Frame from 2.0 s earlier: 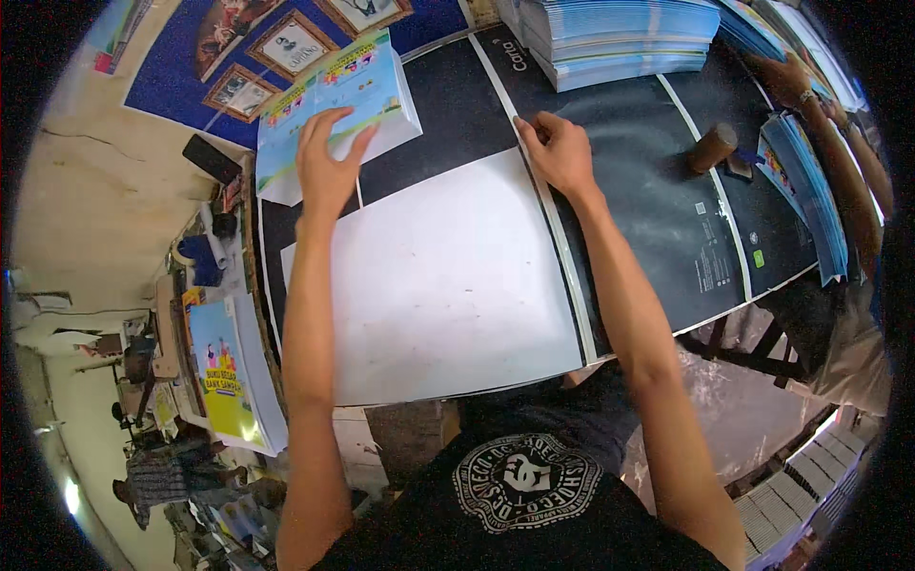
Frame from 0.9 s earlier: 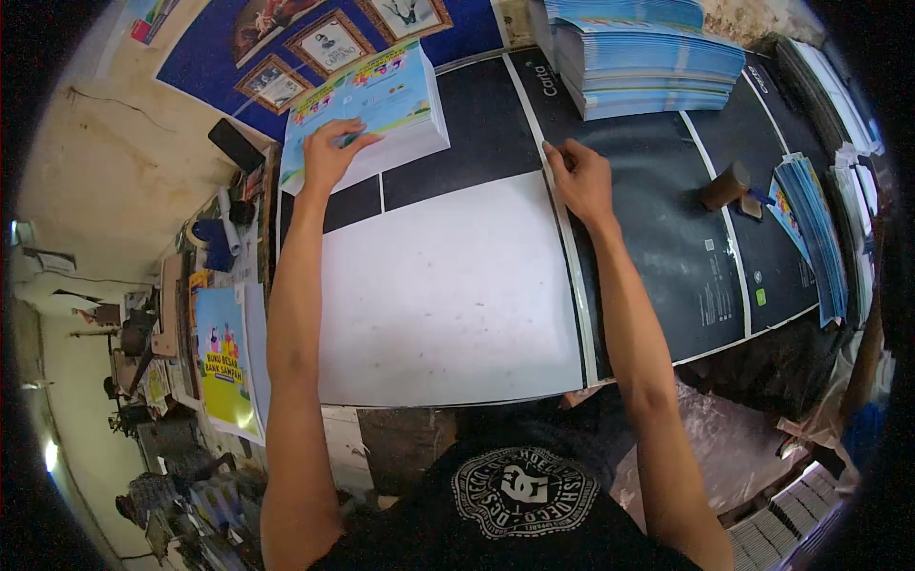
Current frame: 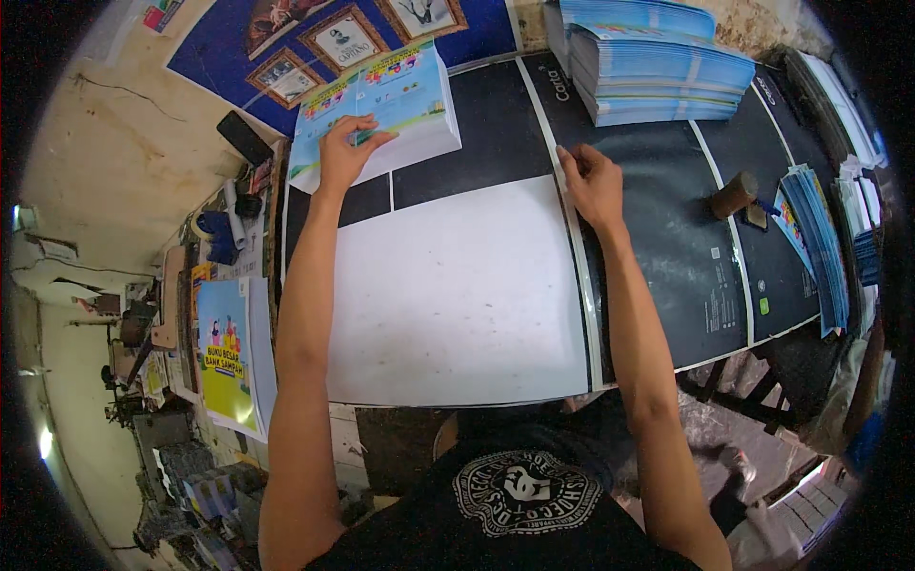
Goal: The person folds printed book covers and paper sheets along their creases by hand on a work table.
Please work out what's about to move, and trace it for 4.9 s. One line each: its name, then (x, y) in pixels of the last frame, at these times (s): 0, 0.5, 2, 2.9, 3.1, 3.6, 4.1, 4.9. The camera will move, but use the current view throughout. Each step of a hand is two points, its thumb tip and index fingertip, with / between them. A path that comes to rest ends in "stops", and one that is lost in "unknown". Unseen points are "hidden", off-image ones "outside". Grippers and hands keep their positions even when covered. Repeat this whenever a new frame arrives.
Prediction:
batch of printed book cover sheets: (370, 104) (370, 104) (369, 100) (448, 290) (549, 275) (586, 317) (563, 354) (586, 338)
left hand: (388, 135)/(374, 127) (385, 135)/(374, 129) (377, 128)/(373, 125) (438, 140)/(434, 142) (473, 187)/(440, 133) (455, 267)/(414, 203) (470, 344)/(446, 325) (455, 355)/(438, 334)
right hand: (564, 150)/(573, 167) (563, 150)/(574, 169) (560, 152)/(569, 167) (594, 250)/(610, 207) (650, 320)/(645, 311) (698, 344)/(698, 344) (653, 343)/(668, 320) (690, 305)/(685, 296)

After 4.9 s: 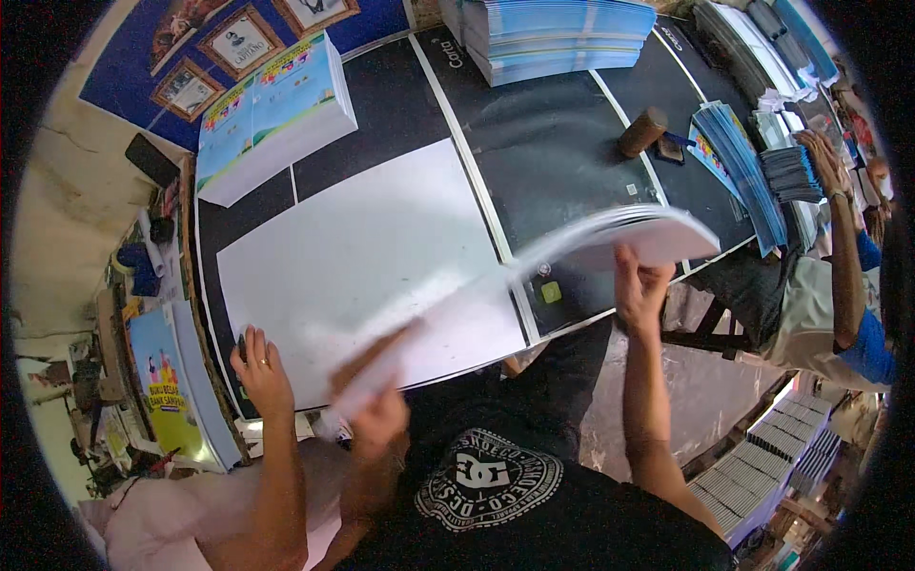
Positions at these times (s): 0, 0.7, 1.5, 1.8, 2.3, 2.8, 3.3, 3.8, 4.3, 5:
batch of printed book cover sheets: (508, 278) (513, 321) (504, 314) (512, 318) (510, 366) (506, 362) (504, 361) (524, 348) (528, 346) (524, 317)
left hand: (383, 330)/(362, 312) (406, 330)/(379, 316) (411, 342)/(391, 334) (408, 339)/(393, 330) (268, 346)/(265, 330) (269, 345)/(265, 331) (270, 346)/(265, 333) (372, 369)/(373, 349) (390, 353)/(386, 349) (393, 340)/(378, 336)
right hand: (618, 240)/(612, 233) (610, 315)/(599, 292) (593, 309)/(587, 297) (598, 308)/(590, 293) (618, 330)/(635, 286) (609, 350)/(648, 288) (612, 350)/(642, 298) (617, 344)/(600, 317) (619, 336)/(597, 312) (584, 309)/(583, 295)

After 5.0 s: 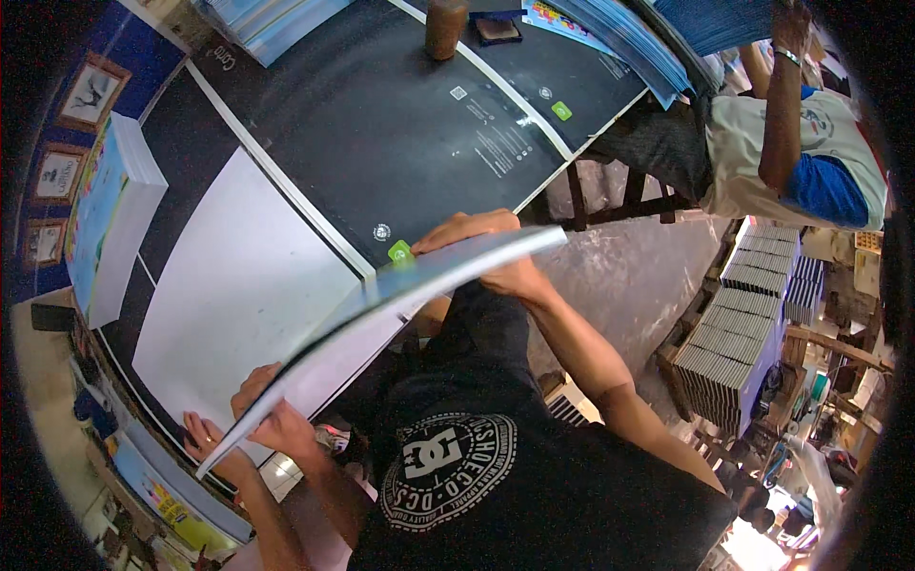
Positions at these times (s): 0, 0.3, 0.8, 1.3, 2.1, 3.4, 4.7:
batch of printed book cover sheets: (375, 303) (334, 256) (361, 289) (358, 293) (344, 303) stops
left hand: (270, 386)/(261, 387) (257, 360)/(251, 353) (289, 343)/(275, 336) (288, 342)/(275, 336) (274, 375)/(265, 372) (295, 387)/(274, 372) (290, 390)/(271, 378)
right hand: (436, 263)/(427, 248) (435, 248)/(438, 246) (481, 313)/(487, 278) (511, 288)/(488, 243) (463, 263)/(428, 249) (458, 264)/(430, 242) (450, 272)/(422, 243)

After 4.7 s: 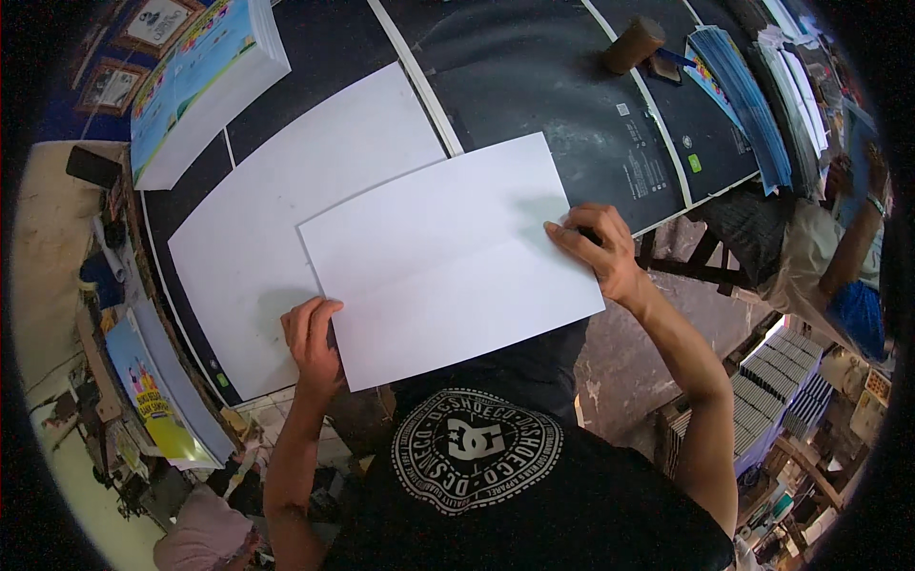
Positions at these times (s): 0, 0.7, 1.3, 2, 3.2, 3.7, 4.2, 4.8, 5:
batch of printed book cover sheets: (450, 260) (454, 259) (453, 259) (445, 262) (433, 218) (439, 201) (424, 210) stops
left hand: (347, 323)/(334, 304) (345, 321)/(334, 303) (345, 321)/(333, 303) (349, 326)/(336, 302) (345, 285)/(339, 281) (342, 279)/(339, 278) (345, 281)/(339, 286) (339, 274)/(330, 290) (337, 266)/(321, 289)
right hand: (565, 265)/(553, 228) (575, 249)/(567, 225) (574, 248)/(568, 227) (573, 246)/(573, 209) (546, 228)/(567, 128) (348, 241)/(349, 166) (342, 233)/(362, 165) (346, 221)/(372, 166) (343, 217)/(364, 150)

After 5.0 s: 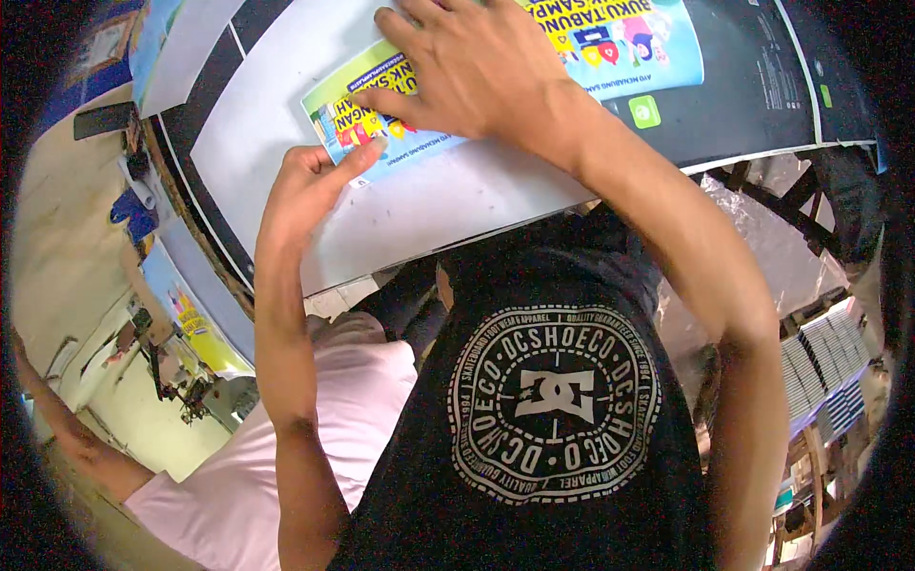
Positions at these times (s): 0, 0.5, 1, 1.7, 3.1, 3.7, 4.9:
batch of printed book cover sheets: (500, 69) (499, 66) (509, 66) (511, 71) (538, 103) outside (625, 101)
left hand: (380, 145)/(363, 175) (372, 140)/(343, 176) (380, 144)/(359, 175) (389, 156)/(375, 173) (389, 192)/(377, 169) (148, 208)/(164, 145) (542, 74)/(507, 42)
right hand: (377, 81)/outside (374, 81)/outside (378, 86)/(403, 8) (386, 96)/(406, 23) (700, 220)/(705, 139) (778, 122)/(773, 66) (717, 153)/(706, 131)

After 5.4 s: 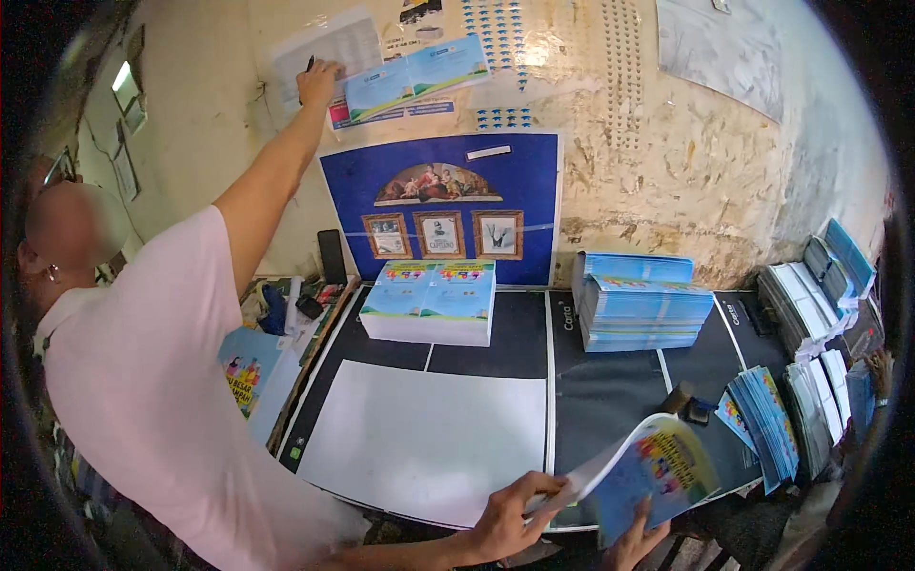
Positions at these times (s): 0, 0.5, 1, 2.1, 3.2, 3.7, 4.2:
batch of printed book cover sheets: (629, 474) (573, 467) (579, 476) (577, 486) (563, 486) stops
left hand: (556, 501)/(557, 480) (514, 457)/(508, 445) (510, 470)/(507, 458) (502, 477)/(489, 445) (479, 465)/(472, 437) (480, 466)/(467, 440) (471, 464)/(468, 444)
right hand: (645, 505)/(657, 500) (627, 485)/(647, 477) (629, 501)/(654, 489) (633, 518)/(670, 494) (631, 522)/(636, 512) (621, 525)/(652, 498) (630, 521)/(646, 500)

